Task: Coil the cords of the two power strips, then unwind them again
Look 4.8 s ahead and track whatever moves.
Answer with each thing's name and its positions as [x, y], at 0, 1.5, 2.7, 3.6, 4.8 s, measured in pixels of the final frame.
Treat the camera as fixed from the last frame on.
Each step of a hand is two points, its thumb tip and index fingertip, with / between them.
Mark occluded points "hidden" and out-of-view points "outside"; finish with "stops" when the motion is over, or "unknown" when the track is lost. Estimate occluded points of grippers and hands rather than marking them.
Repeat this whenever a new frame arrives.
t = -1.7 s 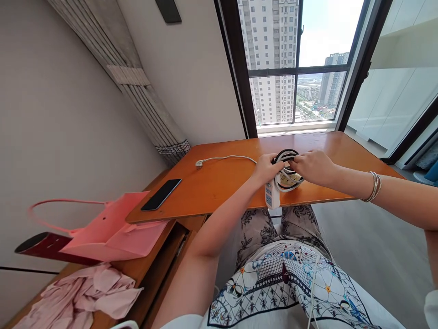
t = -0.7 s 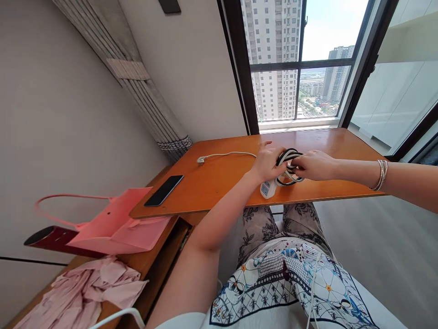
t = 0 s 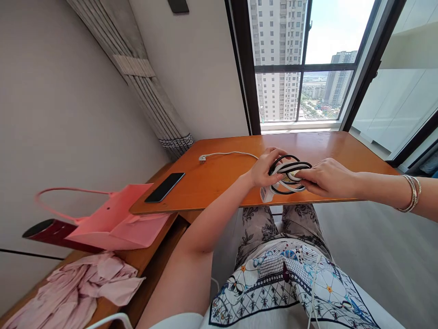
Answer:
white power strip with white cord: [268, 192] [282, 217] [304, 192] [311, 179] [271, 191]
yellowish power strip with black cord: [287, 180] [299, 206] [292, 172] [299, 166] [265, 167]
left hand: [286, 176]/[288, 158] [294, 168]/[301, 140] [290, 145]/[286, 142] [240, 159]/[240, 160] [267, 147]/[264, 131]
right hand: [301, 181]/[301, 184] [306, 175]/[304, 172] [306, 111]/[322, 126] [299, 111]/[309, 124] [264, 133]/[264, 125]

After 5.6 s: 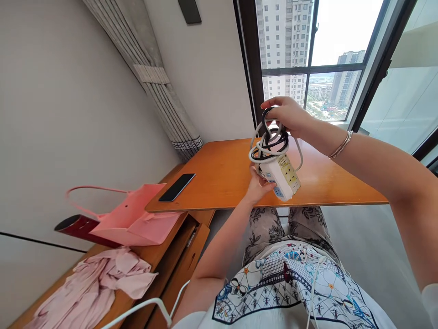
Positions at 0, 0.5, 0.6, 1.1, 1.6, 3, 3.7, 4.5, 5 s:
white power strip with white cord: [275, 178] [261, 178] [263, 174] [255, 171] [252, 169] [212, 165] stops
yellowish power strip with black cord: [289, 174] [273, 179] [272, 179] [261, 182] [260, 176] [211, 175] stops
left hand: [273, 183]/[260, 154] [258, 184]/[253, 160] [262, 179]/[250, 159] [264, 182]/[250, 165] [261, 186]/[254, 170] [235, 174]/[229, 160] [270, 176]/[271, 174] stops
right hand: [260, 118]/[264, 105] [271, 124]/[273, 116] [271, 127]/[274, 122] [271, 146]/[272, 148] [268, 158]/[272, 152] [302, 186]/[301, 182] stops

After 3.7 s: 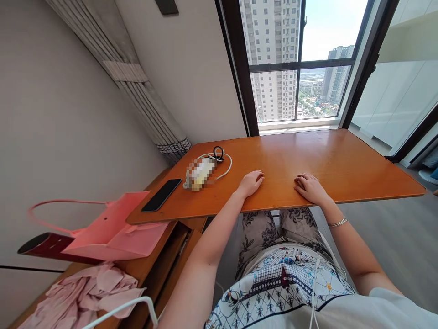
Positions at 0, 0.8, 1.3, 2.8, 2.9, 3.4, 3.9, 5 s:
white power strip with white cord: [199, 171] [199, 171] [199, 171] [199, 171] [199, 171] [203, 168] [207, 166] [263, 175]
yellowish power strip with black cord: [203, 178] [203, 178] [203, 178] [203, 178] [203, 178] [209, 172] [213, 171] [267, 183]
left hand: [263, 177]/[264, 175] [263, 178]/[264, 175] [262, 179]/[264, 175] [237, 166]/[233, 154] [224, 165]/[214, 151] [214, 178]/[198, 166] [216, 173]/[205, 165] [257, 191]/[261, 175]
right hand: [295, 186]/[294, 181] [295, 186]/[295, 181] [295, 186]/[295, 181] [295, 186]/[295, 181] [295, 186]/[294, 182] [296, 186]/[295, 181] [296, 186]/[295, 182] [294, 160]/[286, 169]

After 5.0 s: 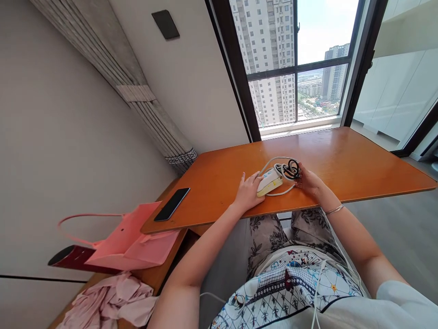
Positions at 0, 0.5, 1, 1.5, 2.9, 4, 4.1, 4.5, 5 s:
white power strip with white cord: [266, 179] [266, 177] [266, 181] [265, 183] [256, 181] [254, 173] [254, 172] [249, 175] [261, 176]
yellowish power strip with black cord: [270, 186] [262, 194] [265, 193] [264, 193] [266, 189] [246, 186] stops
left hand: [262, 195]/[264, 179] [287, 181]/[284, 163] [295, 181]/[293, 163] [291, 181]/[290, 160] [283, 147]/[284, 143] [276, 182]/[276, 173] [276, 181]/[276, 173] [271, 173]/[271, 171] [245, 159]/[246, 156]
right hand: [296, 162]/[289, 171] [289, 177]/[294, 170] [292, 175]/[296, 172] [289, 182]/[295, 172] [281, 167]/[282, 155] [326, 155]/[322, 154] unknown

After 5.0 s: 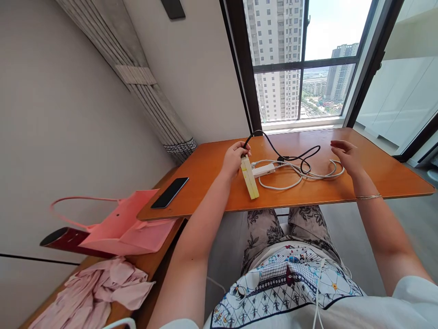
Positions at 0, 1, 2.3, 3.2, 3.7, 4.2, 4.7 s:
yellowish power strip with black cord: [249, 177] [267, 184] [276, 204] [265, 181] [269, 182] [269, 186] [268, 186]
left hand: [247, 152]/[248, 150] [270, 143]/[270, 148] [265, 133]/[269, 157] [217, 114]/[241, 126] [231, 119]/[245, 139] [242, 125]/[254, 141] [237, 126]/[252, 140]
right hand: [330, 148]/[328, 143] [294, 168]/[288, 166] [294, 139]/[290, 147] [301, 158]/[294, 150] [297, 114]/[297, 117] [285, 141]/[290, 145] [297, 138]/[298, 139]

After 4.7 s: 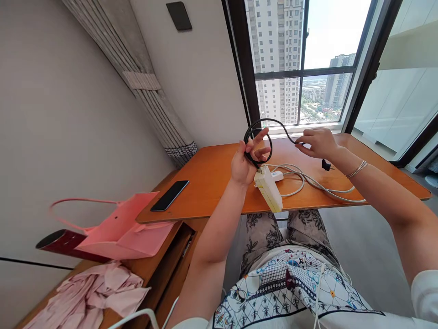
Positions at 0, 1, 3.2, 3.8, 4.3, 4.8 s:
yellowish power strip with black cord: [268, 189] [278, 200] [284, 216] [288, 201] [309, 176] [293, 150]
left hand: [240, 130]/[254, 144] [276, 146]/[285, 160] [277, 150]/[283, 175] [239, 135]/[256, 149] [254, 136]/[267, 159] [265, 143]/[285, 152]
right hand: [297, 142]/[298, 143] [271, 163]/[273, 153] [272, 158]/[272, 155] [285, 196]/[280, 196] [300, 189]/[284, 167] [294, 149]/[287, 149]

